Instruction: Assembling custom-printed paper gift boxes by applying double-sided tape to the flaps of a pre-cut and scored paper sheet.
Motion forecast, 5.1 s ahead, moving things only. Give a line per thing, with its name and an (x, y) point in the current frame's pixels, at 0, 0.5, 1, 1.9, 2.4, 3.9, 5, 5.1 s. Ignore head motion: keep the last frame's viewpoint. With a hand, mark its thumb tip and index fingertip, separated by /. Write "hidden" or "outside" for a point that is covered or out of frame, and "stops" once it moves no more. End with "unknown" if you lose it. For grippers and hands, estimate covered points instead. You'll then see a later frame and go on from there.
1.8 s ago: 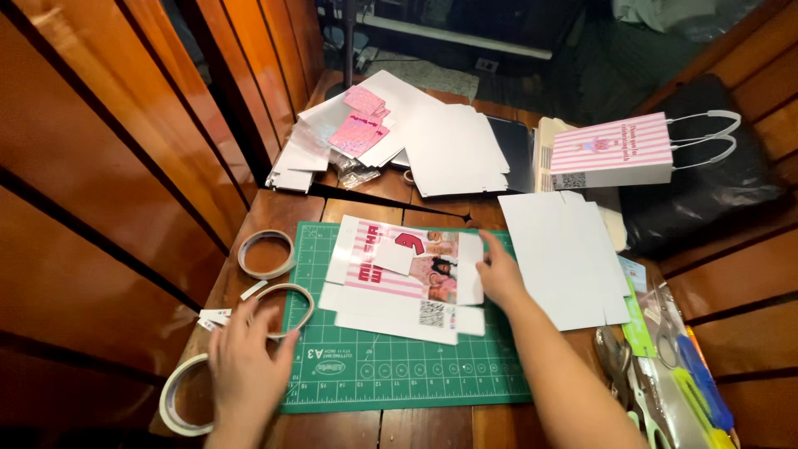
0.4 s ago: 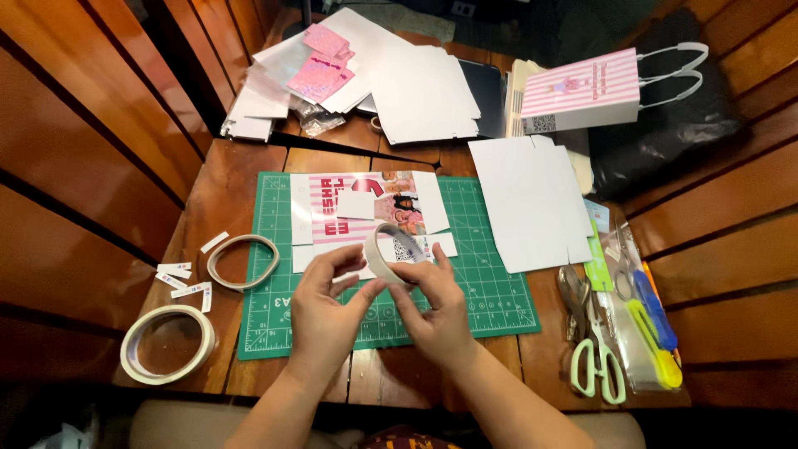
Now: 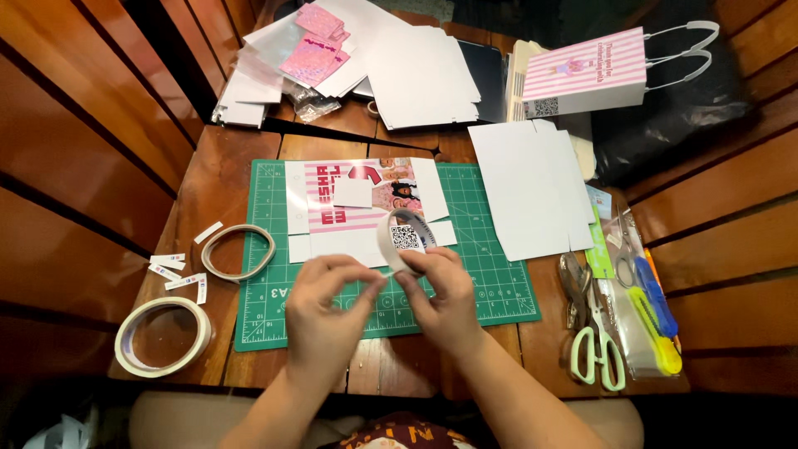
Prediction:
white double-sided tape roll: (407, 242) (421, 251) (401, 289) (371, 280) (371, 281) (370, 280) hidden hidden
left hand: (384, 281)/(377, 278) (374, 276)/(370, 270) (300, 259)/(306, 253) (303, 259)/(307, 255) (303, 259)/(308, 255) (311, 262)/(307, 255) stops
right hand: (399, 276)/(400, 257) (402, 273)/(403, 266) (362, 276)/(367, 274) (329, 263)/(338, 260) (329, 263)/(336, 261) (329, 264)/(336, 262) (393, 254)/(409, 244) (392, 251)/(406, 242)

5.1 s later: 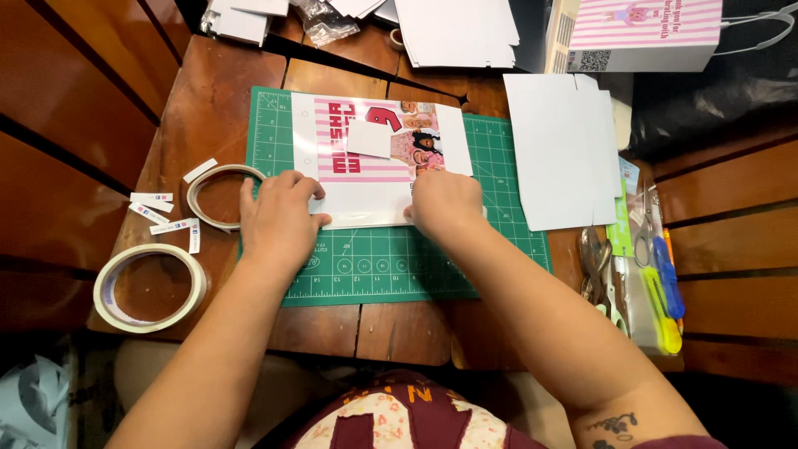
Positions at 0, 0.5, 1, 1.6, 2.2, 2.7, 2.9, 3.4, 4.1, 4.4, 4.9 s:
white double-sided tape roll: hidden hidden (473, 211) (471, 214) (468, 211) hidden hidden hidden (512, 211) stops
left hand: (324, 220)/(317, 198) (323, 220)/(317, 199) (323, 220)/(317, 199) (416, 257)/(402, 220) (381, 249)/(361, 209) (410, 253)/(396, 212) (409, 253)/(397, 212) (408, 253)/(396, 213) (409, 253)/(396, 214) (409, 253)/(396, 214) (425, 253)/(411, 216)
right hand: (412, 209)/(428, 201) (421, 194)/(423, 195) (421, 193)/(421, 196) (418, 190)/(418, 197) (417, 189)/(416, 198) (420, 210)/(431, 211) (437, 206)/(441, 208) (451, 205)/(459, 204) (450, 207)/(457, 200) (451, 204)/(457, 200) (455, 199)/(460, 202)

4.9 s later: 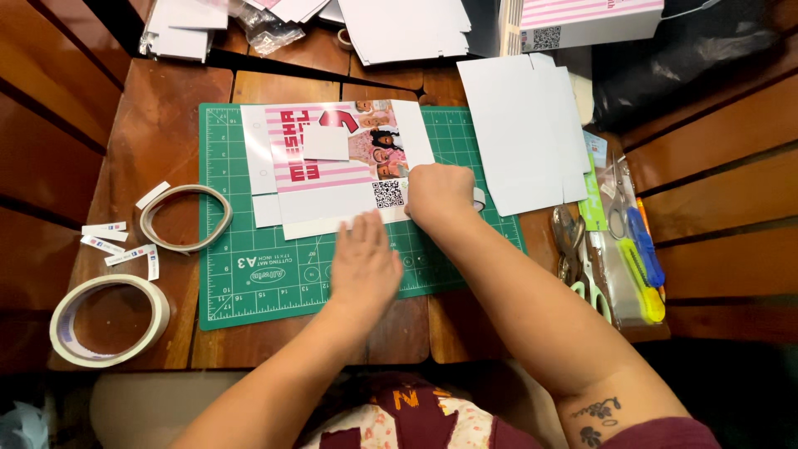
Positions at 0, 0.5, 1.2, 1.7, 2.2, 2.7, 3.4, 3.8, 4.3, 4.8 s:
white double-sided tape roll: (474, 200) (449, 207) (446, 206) (450, 208) (450, 207) (444, 206) (441, 185) (434, 177) (430, 175) (419, 175)
scissors with pale green handles: (590, 281) (590, 281) (590, 281) (590, 281) (590, 281) (590, 281) (585, 285) (601, 291) (522, 292) (492, 295)
left hand: (394, 252)/(377, 216) (426, 255)/(407, 211) (432, 254)/(412, 208) (432, 255)/(411, 211) (433, 255)/(412, 211) (435, 219)/(436, 193) (426, 203)/(416, 188) (420, 196)/(412, 190) (414, 189)/(409, 183) (399, 177)/(400, 182)
right hand: (419, 194)/(425, 197) (423, 185)/(430, 185) (426, 187)/(430, 183) (438, 195)/(433, 188) (440, 186)/(435, 182) (451, 195)/(451, 174) (568, 309)/(589, 281) (589, 311)/(606, 283) (507, 320)/(519, 282) (478, 324)/(486, 288)

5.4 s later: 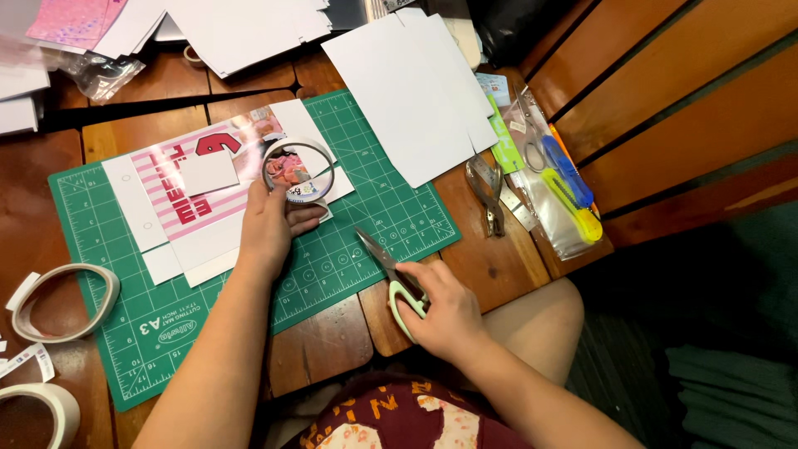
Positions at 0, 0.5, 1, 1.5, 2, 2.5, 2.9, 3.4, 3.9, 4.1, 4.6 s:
white double-sided tape roll: (298, 171) (317, 172) (320, 172) (320, 173) (321, 174) (323, 175) (323, 177) (321, 176) (300, 169) (234, 168) (183, 204)
scissors with pale green handles: (395, 277) (369, 261) (364, 255) (358, 253) (353, 254) (350, 252) (351, 253) (352, 253) (426, 244) (435, 243) (433, 249)
left hand: (281, 185)/(285, 181) (298, 186)/(299, 183) (301, 186)/(305, 188) (296, 184)/(302, 187) (299, 186)/(301, 187) (306, 189)/(308, 193) (303, 191)/(306, 194) (301, 189)/(304, 190) (274, 181)/(282, 182) (214, 192)/(239, 192) (167, 230)/(196, 223)
right hand: (400, 307)/(397, 268) (371, 292)/(374, 250) (364, 290)/(370, 248) (361, 290)/(366, 249) (355, 286)/(362, 248) (353, 283)/(360, 246) (352, 280)/(358, 244) (357, 275)/(358, 244) (426, 273)/(434, 233) (436, 260)/(444, 232) (290, 266)/(298, 225)

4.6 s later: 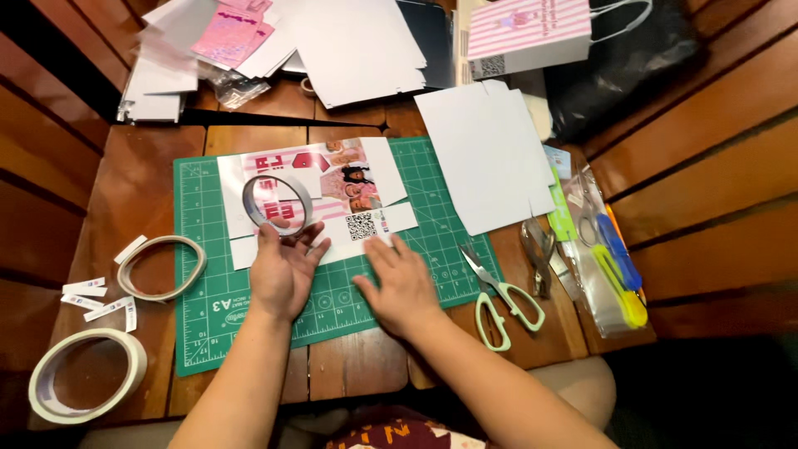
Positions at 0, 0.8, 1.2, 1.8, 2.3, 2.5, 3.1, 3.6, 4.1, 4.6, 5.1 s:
white double-sided tape roll: (277, 205) (307, 272) (341, 305) (328, 322) (332, 337) (338, 344) (335, 350) (339, 350) (335, 344) (341, 345) (329, 339)
left hand: (257, 224)/(282, 224) (301, 292)/(325, 297) (302, 332)/(317, 320) (332, 371)/(302, 321) (344, 391)/(326, 350) (343, 398)/(339, 383) (350, 403)/(341, 402) (334, 406)/(343, 414) (341, 398)/(344, 393) (337, 393)/(327, 419) (340, 384)/(335, 385)
right hand: (351, 279)/(365, 244) (336, 337)/(331, 297) (349, 349)/(339, 348) (342, 379)/(328, 364) (351, 401)/(332, 389) (358, 406)/(339, 392) (354, 408)/(338, 400) (348, 400)/(333, 389) (348, 401)/(335, 386) (346, 394)/(334, 382) (340, 393)/(328, 384)

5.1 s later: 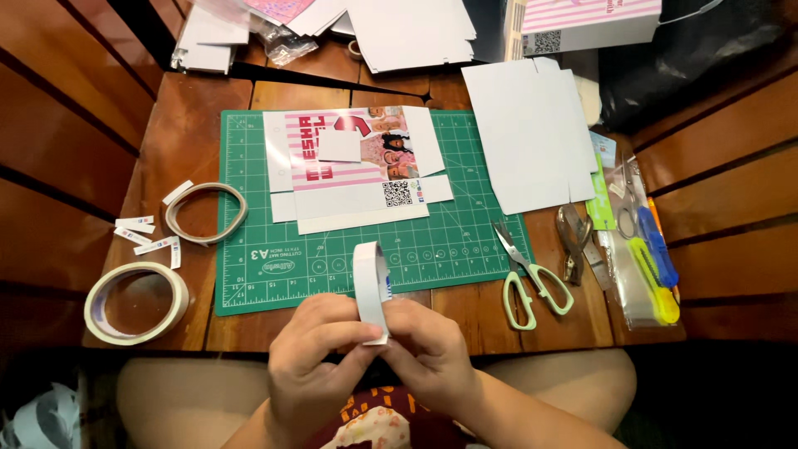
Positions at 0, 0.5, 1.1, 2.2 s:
white double-sided tape roll: (372, 289) (367, 293) (377, 294) (355, 289)
left hand: (379, 333)/(375, 332) (376, 326)/(373, 309) (375, 339)/(375, 346) (360, 336)/(337, 340)
right hand: (379, 341)/(367, 331) (371, 335)/(367, 329) (374, 337)/(367, 322) (362, 350)/(363, 327)

